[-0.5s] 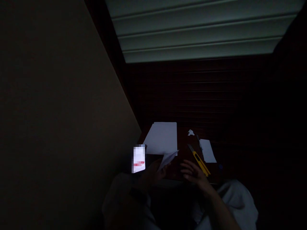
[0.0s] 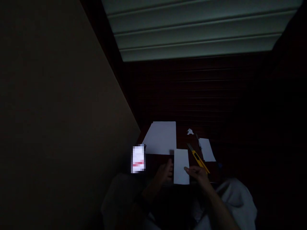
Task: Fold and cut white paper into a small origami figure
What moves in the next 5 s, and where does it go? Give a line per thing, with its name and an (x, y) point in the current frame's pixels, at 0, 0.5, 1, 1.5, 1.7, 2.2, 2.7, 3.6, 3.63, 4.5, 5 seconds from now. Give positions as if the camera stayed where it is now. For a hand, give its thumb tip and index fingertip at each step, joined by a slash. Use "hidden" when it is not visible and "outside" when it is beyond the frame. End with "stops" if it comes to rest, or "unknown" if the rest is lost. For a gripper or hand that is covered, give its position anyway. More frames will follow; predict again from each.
folded white paper: (181, 167) (180, 169) (180, 170) (179, 175) (181, 166) (177, 167) (182, 177) stops
left hand: (173, 163)/(177, 166) (176, 166)/(176, 170) (175, 167)/(177, 166) (174, 166)/(176, 163) (169, 159)/(173, 161) (173, 164)/(171, 163) (178, 170)/(178, 167) (179, 168)/(179, 167) stops
right hand: (187, 169)/(188, 174) (187, 168)/(187, 176) (186, 169)/(184, 170) (188, 171)/(186, 169) (190, 166)/(188, 164) (188, 168)/(186, 160) (186, 170)/(185, 169) stops

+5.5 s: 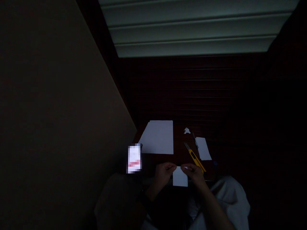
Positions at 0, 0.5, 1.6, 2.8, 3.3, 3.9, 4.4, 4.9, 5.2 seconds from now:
folded white paper: (180, 177) (180, 177) (178, 177) (177, 172) (175, 169) (176, 167) (177, 166) stops
left hand: (176, 167)/(177, 167) (176, 167)/(177, 167) (173, 167)/(175, 167) (171, 163)/(172, 163) (170, 161)/(172, 160) (175, 167)/(171, 159) (177, 173)/(176, 168) stops
right hand: (183, 168)/(182, 166) (184, 168)/(182, 166) (183, 168)/(180, 165) (182, 169)/(184, 178) stops

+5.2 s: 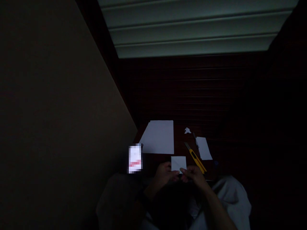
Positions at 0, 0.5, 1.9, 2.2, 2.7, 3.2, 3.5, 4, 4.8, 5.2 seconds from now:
folded white paper: (178, 165) (177, 164) (180, 166) (180, 170) (181, 171) (181, 170) (182, 171) (180, 171) (179, 174) (180, 170)
left hand: (179, 172)/(177, 168) (178, 170)/(174, 167) (180, 173)/(178, 169) (180, 178)/(179, 172) (181, 179)/(181, 174) (180, 178)/(181, 174) (181, 179)/(180, 175) (179, 179)/(179, 176) (178, 182)/(178, 177) (178, 177)/(178, 174)
right hand: (183, 169)/(183, 176) (182, 169)/(184, 174) (182, 172)/(180, 175) (185, 168)/(189, 174) (188, 165)/(191, 171) (189, 162)/(188, 167) (184, 170)/(183, 173) (186, 166)/(188, 174) (186, 166)/(190, 173) (183, 172)/(184, 175)

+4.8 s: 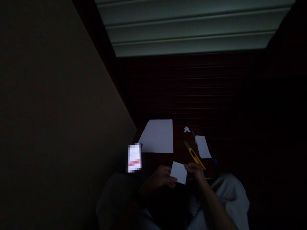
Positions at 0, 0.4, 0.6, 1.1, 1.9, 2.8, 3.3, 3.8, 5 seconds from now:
left hand: (177, 180)/(177, 176) (177, 176)/(177, 172) (178, 170)/(178, 169) (177, 168)/(177, 170) (179, 171)/(179, 172) (179, 172)/(180, 173) (180, 172)/(180, 173) (179, 172)/(180, 172) (177, 168)/(178, 169)
right hand: (185, 165)/(189, 172) (182, 170)/(183, 174) (181, 172)/(183, 176) (182, 168)/(185, 174) (186, 164)/(190, 171) (184, 169)/(184, 176) (186, 165)/(187, 177) (185, 164)/(189, 178) (182, 171)/(184, 177)

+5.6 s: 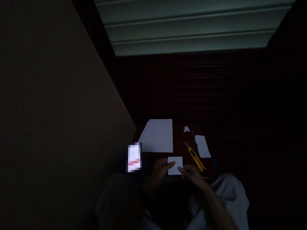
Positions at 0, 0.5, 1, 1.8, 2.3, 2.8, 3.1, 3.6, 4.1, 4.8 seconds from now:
folded white paper: (175, 165) (175, 165) (176, 164) (177, 163) (180, 163) (181, 169) (182, 169) (178, 166) (176, 163) (177, 161)
left hand: (175, 162)/(175, 165) (174, 162)/(174, 163) (177, 166)/(176, 162) (179, 171)/(177, 164) (178, 171)/(175, 166) (178, 176)/(177, 171) (179, 176)/(177, 172) (174, 168)/(172, 166) (173, 164)/(174, 166) (175, 169)/(175, 165)
right hand: (181, 169)/(183, 177) (181, 170)/(183, 175) (181, 168)/(182, 174) (183, 167)/(183, 172) (184, 165)/(184, 170) (190, 161)/(187, 168) (189, 162)/(187, 167) (188, 161)/(185, 166) (183, 165)/(183, 171) (182, 168)/(183, 172)

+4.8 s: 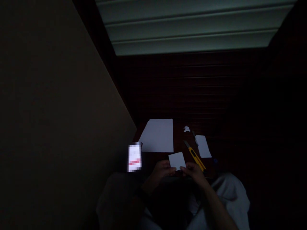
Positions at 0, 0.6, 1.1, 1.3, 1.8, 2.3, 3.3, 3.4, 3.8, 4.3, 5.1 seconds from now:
left hand: (175, 169)/(175, 164) (175, 170)/(174, 167) (174, 168)/(173, 164) (175, 170)/(173, 166) (177, 170)/(177, 164) (176, 173)/(176, 169) (175, 173)/(175, 171) (176, 175)/(176, 172) (174, 169)/(175, 169) (170, 161)/(175, 165) (171, 166)/(174, 165)
right hand: (183, 168)/(184, 171) (183, 169)/(185, 171) (186, 166)/(186, 166) (183, 169)/(183, 162) (182, 170)/(182, 164) (183, 167)/(184, 161) (184, 166)/(184, 155) (184, 166)/(184, 155) (184, 167)/(183, 158) (184, 167)/(183, 156) (185, 167)/(184, 156)

